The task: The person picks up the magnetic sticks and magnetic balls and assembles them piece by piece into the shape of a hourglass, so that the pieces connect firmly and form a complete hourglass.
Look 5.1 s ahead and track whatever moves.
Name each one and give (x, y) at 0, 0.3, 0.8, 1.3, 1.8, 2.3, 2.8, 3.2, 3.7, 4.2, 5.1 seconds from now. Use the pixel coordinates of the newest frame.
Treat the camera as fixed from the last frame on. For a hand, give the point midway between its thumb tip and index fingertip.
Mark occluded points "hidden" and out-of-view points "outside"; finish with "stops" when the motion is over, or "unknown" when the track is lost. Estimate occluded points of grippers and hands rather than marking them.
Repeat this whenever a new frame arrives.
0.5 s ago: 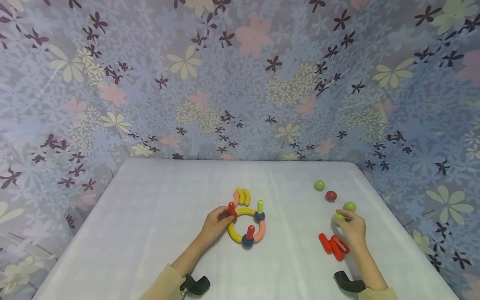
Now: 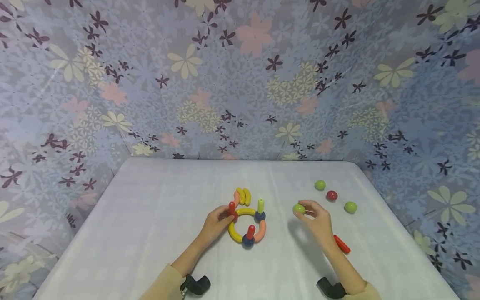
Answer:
green magnetic ball: (299, 209) (268, 218) (253, 222) (253, 222) (250, 215) (253, 215) (252, 218) (251, 213) stops
left hand: (241, 212) (241, 212) (240, 212) (240, 209) (247, 218) (247, 219) (247, 204) (253, 210) (253, 210) (249, 209) (247, 208)
right hand: (302, 206) (272, 214) (257, 220) (258, 222) (257, 216) (260, 216) (260, 218) (261, 214) (260, 213) (266, 211) (329, 229)

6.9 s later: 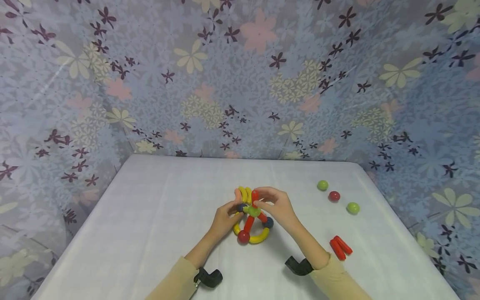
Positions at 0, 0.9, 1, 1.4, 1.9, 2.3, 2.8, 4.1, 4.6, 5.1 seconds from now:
red magnetic stick: (337, 250) (337, 250) (337, 250) (337, 250) (337, 250) (337, 249) (338, 246) (262, 195) stops
right hand: (260, 196) (254, 198) (257, 198) (296, 207) (340, 229) (337, 242) (342, 243) (266, 191) (264, 195) (283, 184)

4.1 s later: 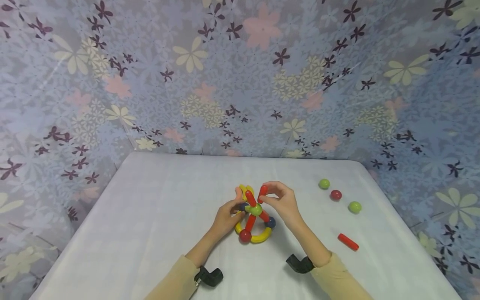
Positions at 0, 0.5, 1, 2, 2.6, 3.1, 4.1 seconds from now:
green magnetic ball: (355, 207) (355, 207) (355, 207) (355, 207) (350, 199) (296, 178) (243, 186)
right hand: (267, 190) (264, 194) (284, 183) (356, 195) (350, 196) (299, 176) (247, 185)

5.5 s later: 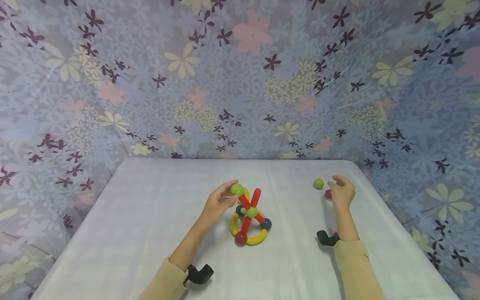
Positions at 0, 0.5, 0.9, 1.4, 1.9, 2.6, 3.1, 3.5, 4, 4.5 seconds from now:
red magnetic ball: (329, 194) (329, 195) (321, 181) (272, 177) (261, 184) (265, 188) stops
yellow curved magnetic stick: (247, 193) (247, 193) (247, 193) (247, 193) (247, 193) (247, 193) (247, 193) (250, 195) (255, 197) (254, 165)
right hand: (335, 178) (334, 189) (322, 180) (279, 173) (266, 181) (272, 178) (254, 195) (259, 197) (268, 195) (262, 167)

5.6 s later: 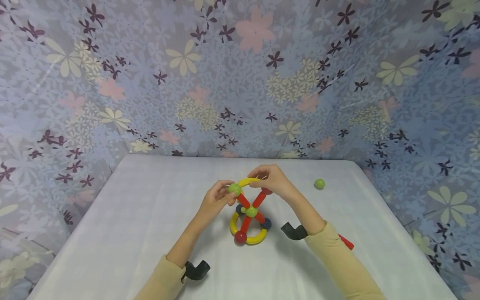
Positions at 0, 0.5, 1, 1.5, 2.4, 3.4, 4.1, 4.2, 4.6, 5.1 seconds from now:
green magnetic ball: (235, 190) (235, 191) (234, 199) (242, 206) stops
red magnetic ball: (267, 189) (267, 187) (259, 182) (251, 180) stops
red magnetic stick: (243, 201) (243, 202) (244, 207) (248, 210) hidden hidden hidden hidden hidden hidden
red magnetic stick: (259, 200) (259, 201) (256, 197) (251, 196) stops
red magnetic stick: (347, 242) (347, 242) (347, 242) (347, 242) (347, 242) (341, 246) (324, 224) (315, 216) (272, 202) (259, 203)
yellow curved magnetic stick: (249, 181) (250, 182) (243, 184) (237, 189) stops
right hand: (255, 180) (266, 180) (263, 179) (256, 176) (292, 195) (344, 236) (329, 219) (319, 212) (277, 199) (263, 201)

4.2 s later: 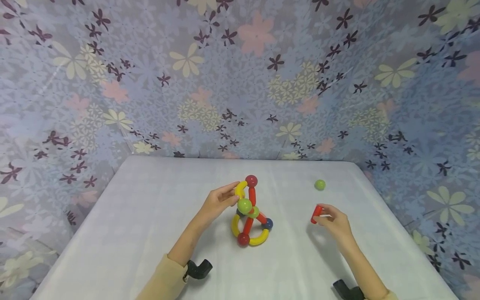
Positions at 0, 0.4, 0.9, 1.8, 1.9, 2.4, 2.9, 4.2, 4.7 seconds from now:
green magnetic ball: (319, 185) (319, 185) (319, 185) (319, 185) (319, 185) (320, 184) (312, 182) (269, 194) (268, 194)
red magnetic stick: (317, 214) (274, 200) (261, 202) stops
right hand: (320, 210) (279, 198) (265, 200) (311, 176) (317, 177) (323, 181) (317, 179) (275, 184) (265, 186)

